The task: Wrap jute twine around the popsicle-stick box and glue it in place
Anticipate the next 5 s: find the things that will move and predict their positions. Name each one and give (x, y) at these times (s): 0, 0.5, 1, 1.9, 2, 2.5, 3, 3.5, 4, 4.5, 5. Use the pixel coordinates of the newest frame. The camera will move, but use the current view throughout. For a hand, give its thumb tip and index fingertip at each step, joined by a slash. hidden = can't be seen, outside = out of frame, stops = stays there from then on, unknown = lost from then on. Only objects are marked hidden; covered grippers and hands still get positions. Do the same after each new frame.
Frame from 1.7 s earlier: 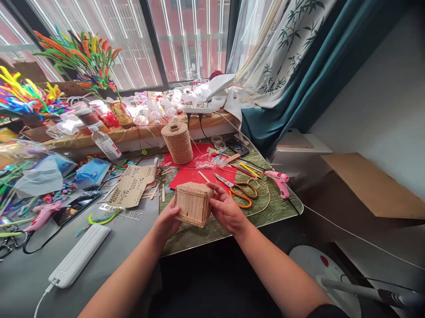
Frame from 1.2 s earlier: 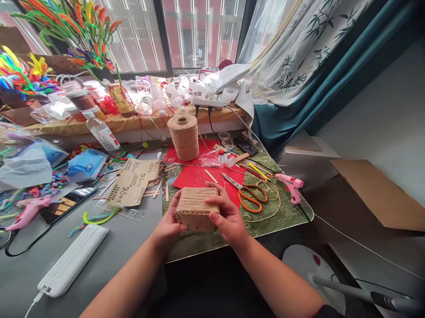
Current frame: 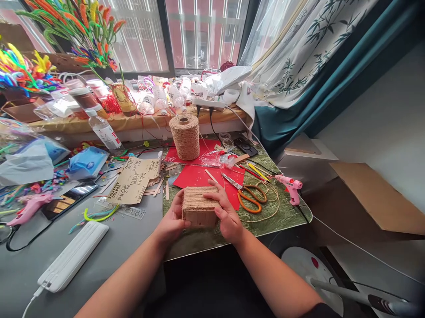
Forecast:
twine-wrapped popsicle-stick box: (201, 207) (200, 205) (196, 200) (195, 197) (196, 197) (196, 200) (197, 199) (193, 205) (197, 201) (196, 204) (183, 203)
orange-handled scissors: (246, 193) (246, 193) (246, 193) (246, 193) (246, 193) (246, 193) (246, 193) (246, 193) (246, 194) (247, 192) (227, 209)
left hand: (191, 223)/(187, 190) (192, 218)/(188, 189) (187, 209)/(186, 185) (196, 215)/(180, 190) (196, 215)/(181, 191) (195, 219)/(183, 195) (193, 216)/(180, 189) (193, 222)/(183, 196) (201, 221)/(212, 208) (194, 215)/(199, 200) (178, 201)/(173, 185)
right hand: (216, 206)/(205, 197) (221, 198)/(206, 196) (230, 187)/(225, 187) (217, 193)/(216, 194) (218, 193)/(217, 194) (218, 195)/(217, 199) (223, 195)/(221, 206) (230, 211)/(228, 213) (255, 202)/(252, 191) (257, 202)/(256, 193) (228, 224)/(229, 206)

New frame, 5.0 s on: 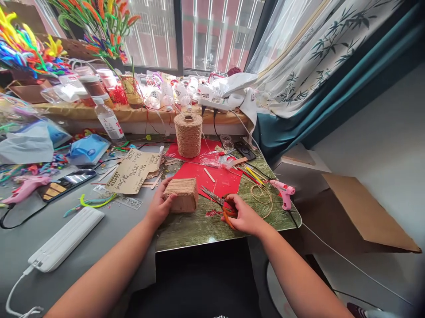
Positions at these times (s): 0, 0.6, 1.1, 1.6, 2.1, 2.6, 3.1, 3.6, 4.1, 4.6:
twine-wrapped popsicle-stick box: (181, 195) (181, 198) (182, 198) (182, 198) (182, 198) (181, 199) (181, 205) (181, 204) (187, 212) (185, 213)
orange-handled scissors: (222, 206) (211, 210) (212, 210) (212, 210) (211, 209) (237, 192) (238, 193) (246, 199) stops
left hand: (177, 193)/(173, 178) (178, 196)/(174, 180) (179, 196)/(175, 180) (180, 197)/(174, 180) (179, 196)/(175, 179) (178, 198)/(173, 180) (151, 191)/(158, 192) (171, 197)/(176, 188) (180, 223)/(182, 202) (175, 212)/(173, 191)
right hand: (222, 219)/(224, 202) (207, 224)/(213, 203) (208, 219)/(213, 205) (208, 217)/(213, 207) (207, 217)/(213, 207) (235, 198)/(240, 193) (239, 202)/(235, 197) (192, 194)/(192, 184) (193, 212)/(197, 189) (200, 209)/(201, 190)

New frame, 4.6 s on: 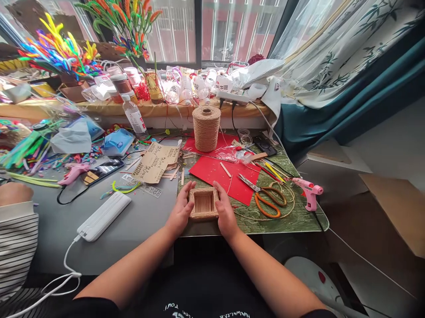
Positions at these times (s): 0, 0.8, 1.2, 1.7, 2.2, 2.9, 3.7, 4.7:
twine-wrapped popsicle-stick box: (203, 203) (202, 199) (209, 196) (207, 205) (214, 207) stops
left hand: (194, 201)/(192, 182) (202, 213)/(195, 186) (195, 218)/(193, 177) (203, 231)/(202, 185) (208, 229)/(209, 186) (209, 216)/(211, 190) (208, 218)/(209, 189) (209, 220)/(210, 190)
right hand: (218, 201)/(219, 182) (220, 202)/(219, 185) (206, 217)/(232, 180) (208, 233)/(225, 186) (210, 227)/(212, 188) (226, 224)/(226, 192) (230, 220)/(230, 194) (232, 199)/(229, 200)

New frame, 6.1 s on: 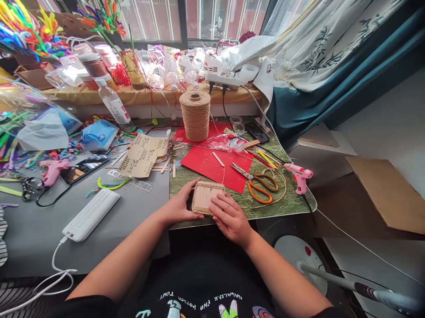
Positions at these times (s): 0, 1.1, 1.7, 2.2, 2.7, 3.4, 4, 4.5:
twine-wrapped popsicle-stick box: (207, 199) (209, 199) (201, 200) (194, 197) (189, 195) stops
left hand: (202, 219)/(200, 178) (203, 217)/(201, 180) (203, 218)/(200, 174) (192, 205)/(191, 173) (187, 189)/(188, 177) (194, 210)/(196, 174) (171, 188)/(176, 174) (168, 179)/(182, 173)
right hand: (218, 219)/(210, 208) (277, 193)/(281, 188) (211, 219)/(215, 187) (211, 212)/(211, 190) (195, 213)/(190, 190) (205, 208)/(213, 180) (203, 184)/(199, 171) (205, 180)/(199, 171)

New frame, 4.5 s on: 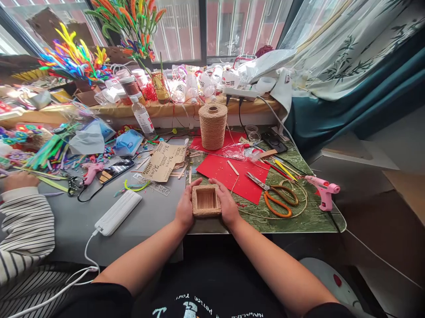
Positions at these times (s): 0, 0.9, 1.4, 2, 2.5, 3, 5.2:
twine-wrapped popsicle-stick box: (206, 201) (227, 199) (223, 207) (214, 210) (219, 211) (218, 207) (206, 193)
left hand: (187, 185)/(199, 180) (232, 227)/(209, 180) (221, 224)/(212, 184) (216, 229)/(204, 182) (209, 215)/(216, 189) (214, 235)/(211, 185) (212, 211)/(203, 183)
right hand: (220, 188)/(215, 179) (234, 191)/(215, 180) (229, 215)/(234, 184) (219, 233)/(237, 195) (223, 233)/(232, 196) (217, 228)/(228, 191) (318, 193)/(321, 192)

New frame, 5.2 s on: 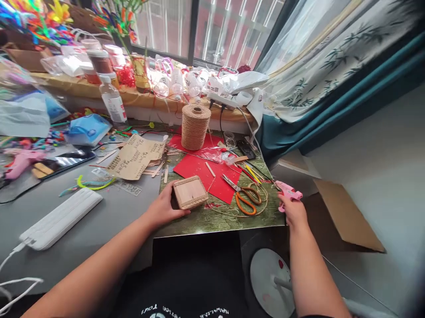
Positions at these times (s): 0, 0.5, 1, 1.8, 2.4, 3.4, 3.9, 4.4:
twine-wrapped popsicle-stick box: (190, 193) (197, 194) (199, 195) stops
pink hot glue gun: (289, 193) (274, 204) (243, 206) (226, 200) stops
right hand: (284, 197)/(285, 197) (262, 207)/(259, 202) (238, 214)/(230, 201) (225, 204)/(231, 207) (225, 202)/(227, 206) (221, 203)/(224, 204) (221, 203)/(227, 205) (220, 200)/(229, 205)

